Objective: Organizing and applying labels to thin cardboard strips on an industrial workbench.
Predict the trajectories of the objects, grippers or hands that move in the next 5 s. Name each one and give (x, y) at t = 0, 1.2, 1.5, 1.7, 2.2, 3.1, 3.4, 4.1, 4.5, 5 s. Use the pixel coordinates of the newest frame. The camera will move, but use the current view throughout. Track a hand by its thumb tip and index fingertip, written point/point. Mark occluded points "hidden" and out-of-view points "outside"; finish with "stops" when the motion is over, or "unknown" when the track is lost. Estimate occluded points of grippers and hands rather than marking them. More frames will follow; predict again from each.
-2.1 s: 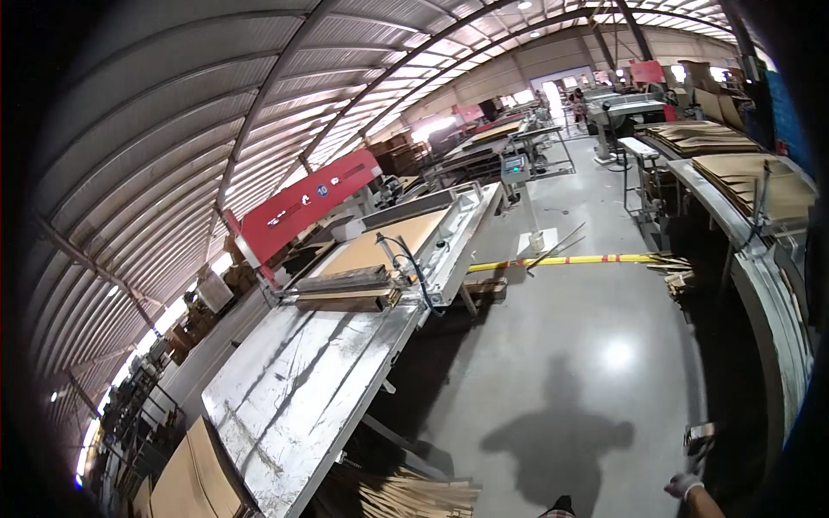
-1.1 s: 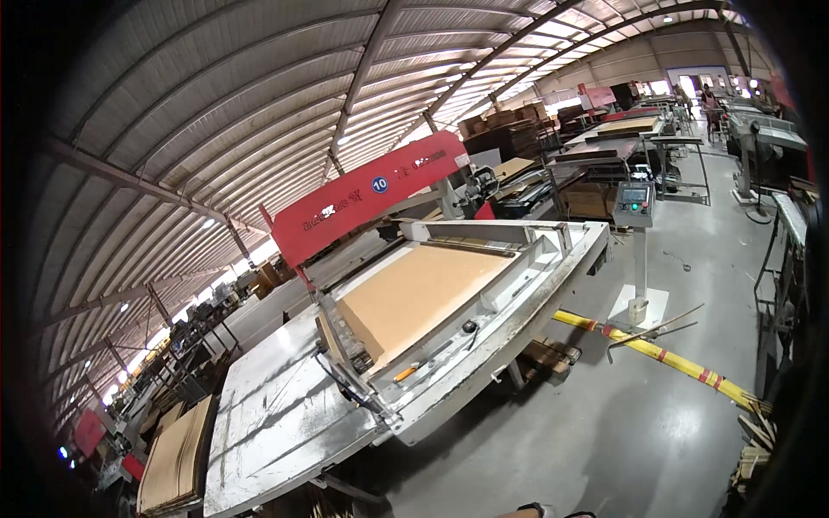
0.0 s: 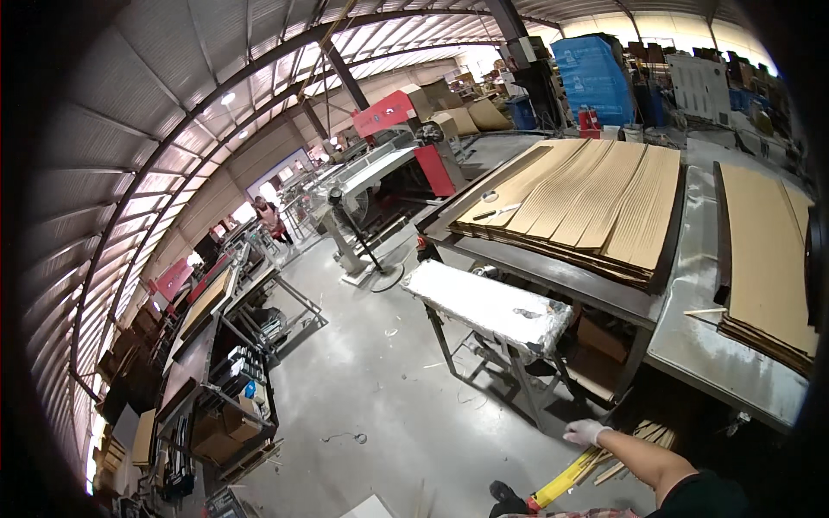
plastic-wrapped metal stool: (487, 306) (442, 324) (440, 344) (444, 354) (397, 349) stops
long knife with dark handle: (497, 211) (497, 211) (497, 211) (497, 211) (497, 211) (440, 215) (433, 216) (446, 221) (447, 224) (442, 233)
left hand: outside (415, 295)/(417, 304) (437, 304)/(443, 310) (436, 309)/(449, 310) (468, 219)/(467, 204) (443, 222)/(455, 205) (462, 209)/(471, 198) (470, 210)/(479, 197) stops
right hand: (571, 442)/(573, 435) (484, 335)/(496, 350) (435, 427)/(438, 442) (405, 450)/(405, 463) (476, 231)/(490, 231) (430, 227)/(439, 230) (427, 223)/(435, 227) (443, 225)/(444, 233) (441, 228)/(447, 236) (440, 239)/(447, 247)

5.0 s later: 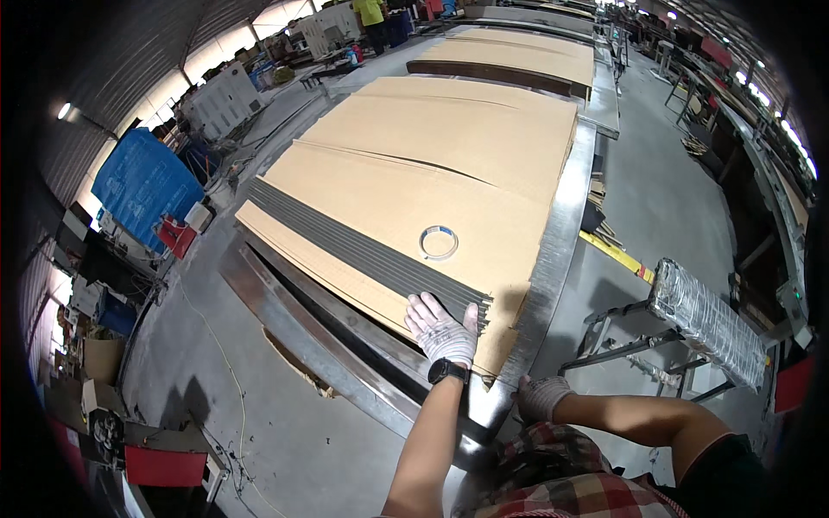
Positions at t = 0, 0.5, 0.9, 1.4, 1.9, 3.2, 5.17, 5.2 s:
long knife with dark handle: (510, 382) (527, 393) (511, 405) (515, 269) (431, 182) stops
bundle of thin cardboard offcuts: (330, 285) (330, 285) (330, 285) (330, 285) (382, 331) (419, 355) (527, 272) (527, 267)
narrow stack of tan cardboard strips: (346, 280) (346, 280) (346, 280) (346, 280) (408, 325) (421, 311) (404, 317) (404, 317)
left hand: (471, 306)/(421, 293) (509, 321)/(457, 308) (499, 322)/(452, 308) (484, 358)/(441, 358) (544, 396)/(525, 395) (566, 411)/(562, 402) (650, 368)/(630, 354) (653, 372)/(632, 354)
right hand: (512, 394)/(522, 379) (532, 408)/(544, 397) (526, 406)/(534, 401) (564, 300)/(563, 287) (560, 377)/(556, 360) (537, 377)/(538, 365) (633, 339)/(620, 341) (634, 347)/(619, 344)

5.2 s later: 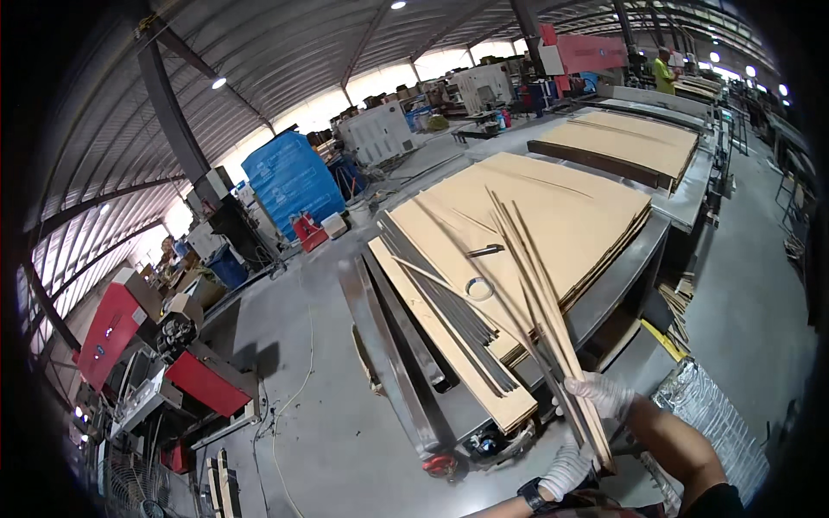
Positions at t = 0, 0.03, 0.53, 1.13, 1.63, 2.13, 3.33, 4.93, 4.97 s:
bundle of thin cardboard offcuts: (544, 330) (546, 325) (633, 291) (761, 330) hidden hidden hidden hidden hidden
narrow stack of tan cardboard strips: (447, 342) (447, 342) (447, 342) (447, 342) (447, 342) (442, 327) (443, 324) (435, 286) (435, 286)
bundle of dark gray strips: (440, 300) (440, 300) (440, 300) (440, 300) (440, 300) (446, 283) (447, 291) (443, 275) (445, 275)
left hand: (591, 429)/(582, 411) (597, 438)/(587, 415) (658, 346)/(665, 333) (750, 340)/(751, 351) (583, 355)/(575, 345) (506, 353)/(463, 345) (476, 346)/(456, 332) (465, 351)/(495, 314) (465, 351)/(495, 314)
right hand: (572, 387)/(570, 391) (570, 393)/(567, 392) (647, 504)/(651, 472) (751, 432)/(749, 431) (621, 323)/(622, 310) (499, 331)/(500, 320) (507, 329)/(507, 324) (475, 346)/(495, 325) (473, 340)/(492, 320)

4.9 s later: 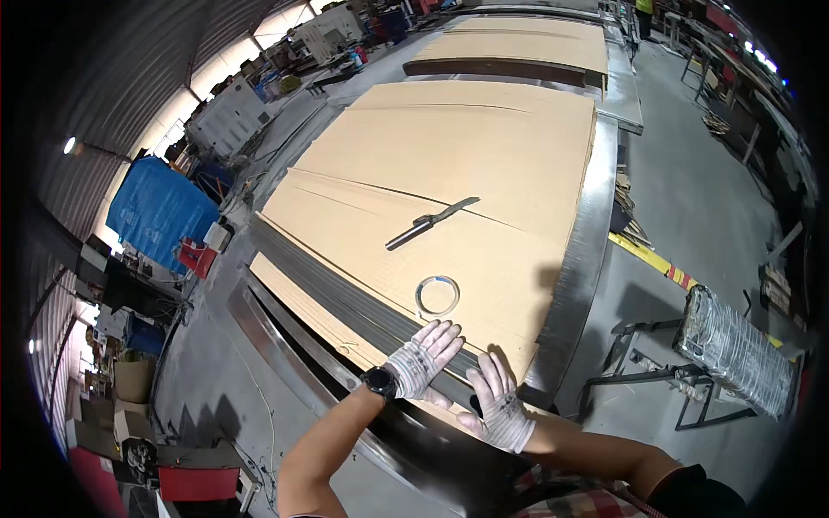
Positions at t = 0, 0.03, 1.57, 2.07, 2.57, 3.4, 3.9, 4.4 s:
narrow stack of tan cardboard strips: (350, 343) (350, 343) (350, 343) (350, 343) (350, 343) (350, 343) (411, 363) (399, 367)
bundle of dark gray strips: (356, 308) (358, 305) (381, 341) (460, 401) (527, 458) (507, 507) (533, 483) (519, 468)
left hand: (446, 408)/(461, 338) (446, 409)/(461, 340) (508, 417)/(504, 350) (524, 433)/(538, 373) (574, 468)/(565, 450) (492, 436)/(480, 427) (471, 410)/(459, 409) (464, 418)/(457, 410)
right hand: (468, 416)/(482, 373) (460, 409)/(473, 367) (499, 425)/(512, 368) (608, 465)/(614, 416) (620, 469)/(622, 416) (624, 510)/(612, 480) (611, 504)/(597, 479) (644, 449)/(628, 463)

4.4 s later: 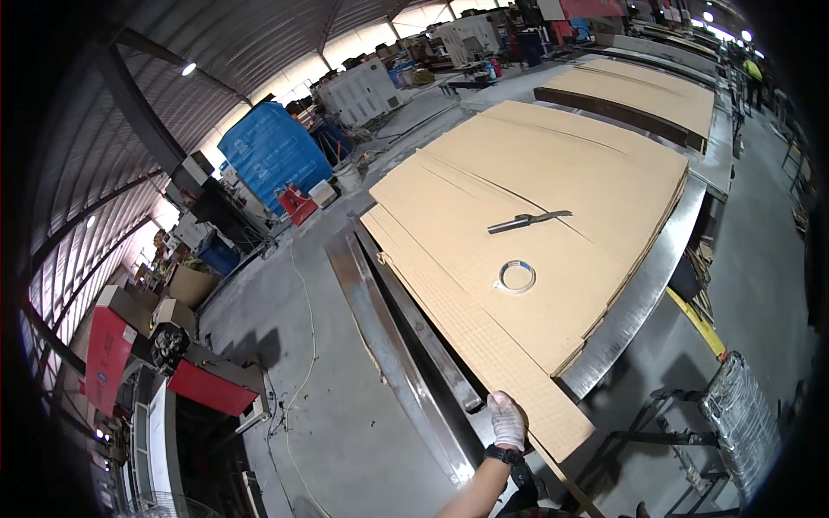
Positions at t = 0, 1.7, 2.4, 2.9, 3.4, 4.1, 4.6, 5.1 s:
long knife with dark handle: (528, 220) (528, 220) (528, 220) (528, 220) (528, 220) (528, 220) (542, 239) (682, 153)
narrow stack of tan cardboard strips: (469, 328) (435, 240) stops
long dark rectangular metal tube: (395, 363) (392, 313) (309, 218) (628, 105) (635, 120) (613, 137) (628, 135) (647, 128)
left hand: (502, 395)/(498, 391) (466, 453)/(451, 452) (414, 397)/(393, 390) (431, 337)/(413, 350) (416, 375)/(405, 394) (385, 391)/(390, 397) (551, 252)/(546, 239) (680, 163)/(672, 157)
right hand: (637, 501)/(616, 512) (559, 337)/(548, 342) (431, 264)/(417, 268) (650, 126)/(647, 116) (663, 139)/(661, 128) (631, 148)/(643, 157) (637, 145)/(643, 148) (696, 179)/(689, 160)

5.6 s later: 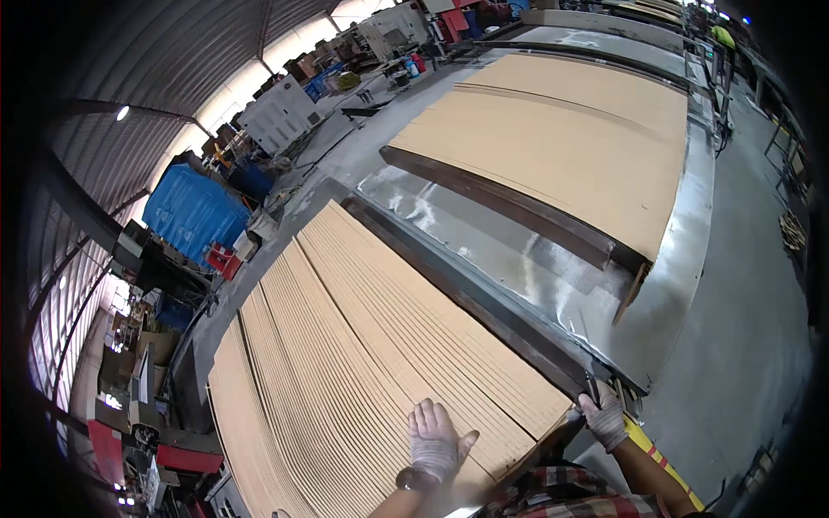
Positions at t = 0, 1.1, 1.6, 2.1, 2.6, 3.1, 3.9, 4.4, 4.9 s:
long knife with dark handle: (593, 388) (431, 295) (573, 418) (569, 427) (559, 425) (557, 432) (568, 427) (625, 323) (622, 305)
narrow stack of tan cardboard strips: (447, 313) (447, 313) (447, 313) (447, 313) (447, 313) (447, 313) (447, 313) (447, 313) (462, 326)
left hand: (473, 431)/(434, 404) (519, 396)/(494, 360) (512, 347)/(496, 348) unknown
right hand: (582, 400)/(588, 384) (440, 312)/(449, 305) (578, 439)/(587, 430) (569, 441)/(582, 432) (558, 429)/(567, 423) (563, 443)/(572, 436) (569, 436)/(578, 432) (618, 374)/(635, 347) (546, 397)/(545, 389)

